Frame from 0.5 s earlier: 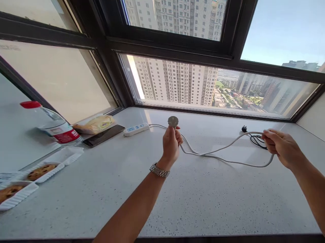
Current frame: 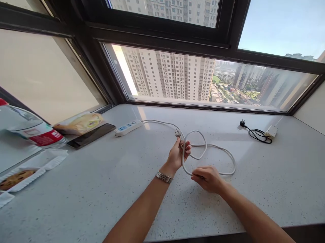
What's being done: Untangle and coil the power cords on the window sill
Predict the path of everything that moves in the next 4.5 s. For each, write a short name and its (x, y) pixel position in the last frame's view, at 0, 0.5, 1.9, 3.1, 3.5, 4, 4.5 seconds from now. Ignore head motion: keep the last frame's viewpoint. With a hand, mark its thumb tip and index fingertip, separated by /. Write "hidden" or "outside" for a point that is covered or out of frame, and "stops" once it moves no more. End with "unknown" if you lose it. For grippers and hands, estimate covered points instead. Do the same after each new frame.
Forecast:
white power strip with grey cord: (128, 128) (130, 126) (209, 135) (227, 164) (225, 164) (222, 157) (214, 157)
left hand: (181, 137)/(182, 144) (160, 134)/(156, 139) (117, 130)/(108, 156) (187, 144)/(188, 154) (183, 141)/(177, 154) (176, 146)/(171, 153) (175, 148)/(169, 144)
right hand: (192, 177)/(194, 181) (227, 165)/(233, 166) (214, 168)/(217, 166) (189, 169)/(192, 176) (189, 169)/(189, 165) (192, 166)/(193, 160) (220, 147)/(223, 157)

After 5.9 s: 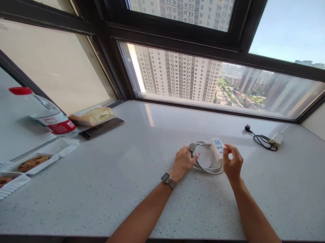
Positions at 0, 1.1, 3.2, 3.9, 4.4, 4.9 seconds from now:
white power strip with grey cord: (218, 148) (256, 163) (290, 135) (293, 155) (309, 163) (306, 163)
yellowish power strip with black cord: (277, 140) (277, 140) (277, 140) (276, 139) (255, 144) (240, 167)
left hand: (198, 153)/(194, 152) (207, 161)/(203, 158) (203, 162)/(202, 161) (204, 163)/(203, 161) (216, 149)/(216, 143) (119, 90)/(123, 111)
right hand: (224, 150)/(223, 147) (227, 173)/(227, 166) (259, 129)/(260, 130) (255, 129)/(255, 133) (210, 151)/(208, 152) (222, 144)/(224, 146)

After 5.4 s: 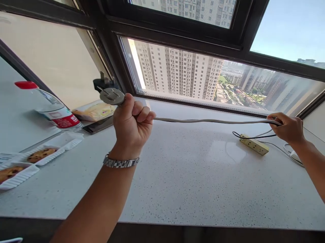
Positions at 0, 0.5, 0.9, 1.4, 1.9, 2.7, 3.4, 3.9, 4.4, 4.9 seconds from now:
yellowish power strip with black cord: (254, 144) (267, 149) (267, 148) (266, 148) (267, 148) (264, 148) (265, 153) (265, 153) stops
left hand: (124, 95)/(127, 108) (140, 125)/(143, 131) (173, 128)/(178, 133) (142, 128)/(154, 130) (178, 135)/(183, 139) (175, 133)/(176, 144) (204, 171)/(206, 170) (200, 157)/(204, 148) (209, 161)/(205, 158) (196, 149)/(193, 143)

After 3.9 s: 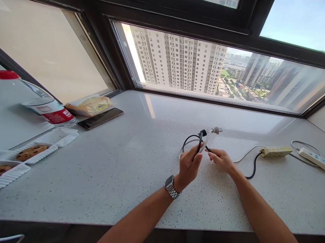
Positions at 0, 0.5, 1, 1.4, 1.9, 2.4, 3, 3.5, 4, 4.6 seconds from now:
yellowish power strip with black cord: (276, 152) (278, 153) (278, 153) (278, 153) (278, 152) (278, 153) (277, 152) (278, 153) (280, 157) (278, 158)
left hand: (203, 155)/(207, 145) (213, 159)/(208, 155) (199, 146)/(194, 139) (196, 142)/(191, 135) (198, 146)/(198, 139) (194, 141)/(196, 135) (195, 146)/(202, 142) (193, 143)/(199, 137) (196, 142)/(200, 137) (211, 160)/(212, 147)
right hand: (208, 153)/(207, 158) (212, 148)/(214, 161) (211, 149)/(208, 155) (214, 149)/(208, 150) (210, 152)/(207, 155) (214, 146)/(212, 150) (222, 140)/(218, 142) (217, 147)/(213, 142) (214, 159)/(205, 160) (214, 150)/(210, 152)

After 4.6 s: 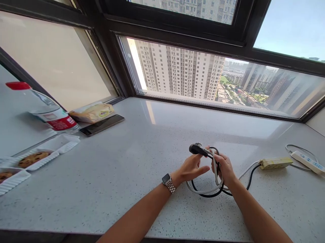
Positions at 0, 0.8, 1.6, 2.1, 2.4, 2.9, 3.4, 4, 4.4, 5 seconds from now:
white power strip with grey cord: (308, 162) (311, 163) (311, 163) (310, 162) (302, 162) stops
yellowish power strip with black cord: (276, 163) (278, 163) (278, 164) (279, 165) (273, 170) stops
left hand: (210, 166)/(211, 152) (201, 150)/(204, 155) (199, 148)/(199, 151) (177, 136)/(176, 140) (162, 132)/(160, 140) (174, 135)/(176, 145) (168, 133)/(169, 138) (171, 135)/(169, 138) (187, 141)/(188, 132) (194, 148)/(195, 141)
right hand: (213, 155)/(209, 158) (219, 154)/(209, 157) (210, 167)/(211, 168) (211, 168)/(214, 172) (205, 171)/(202, 169) (187, 191)/(189, 173) (178, 211)/(193, 200) (182, 202)/(189, 194) (191, 177)/(191, 167) (192, 177)/(192, 164)

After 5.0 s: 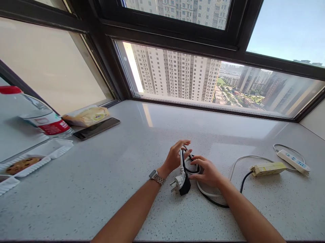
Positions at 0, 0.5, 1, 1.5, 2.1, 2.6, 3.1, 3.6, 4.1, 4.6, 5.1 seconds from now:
left hand: (191, 149)/(191, 143) (193, 156)/(193, 158) (189, 147)/(185, 145) (186, 143)/(186, 147) (190, 146)/(193, 147) (190, 146)/(193, 148) (190, 146)/(191, 150) (190, 147)/(189, 153) stops

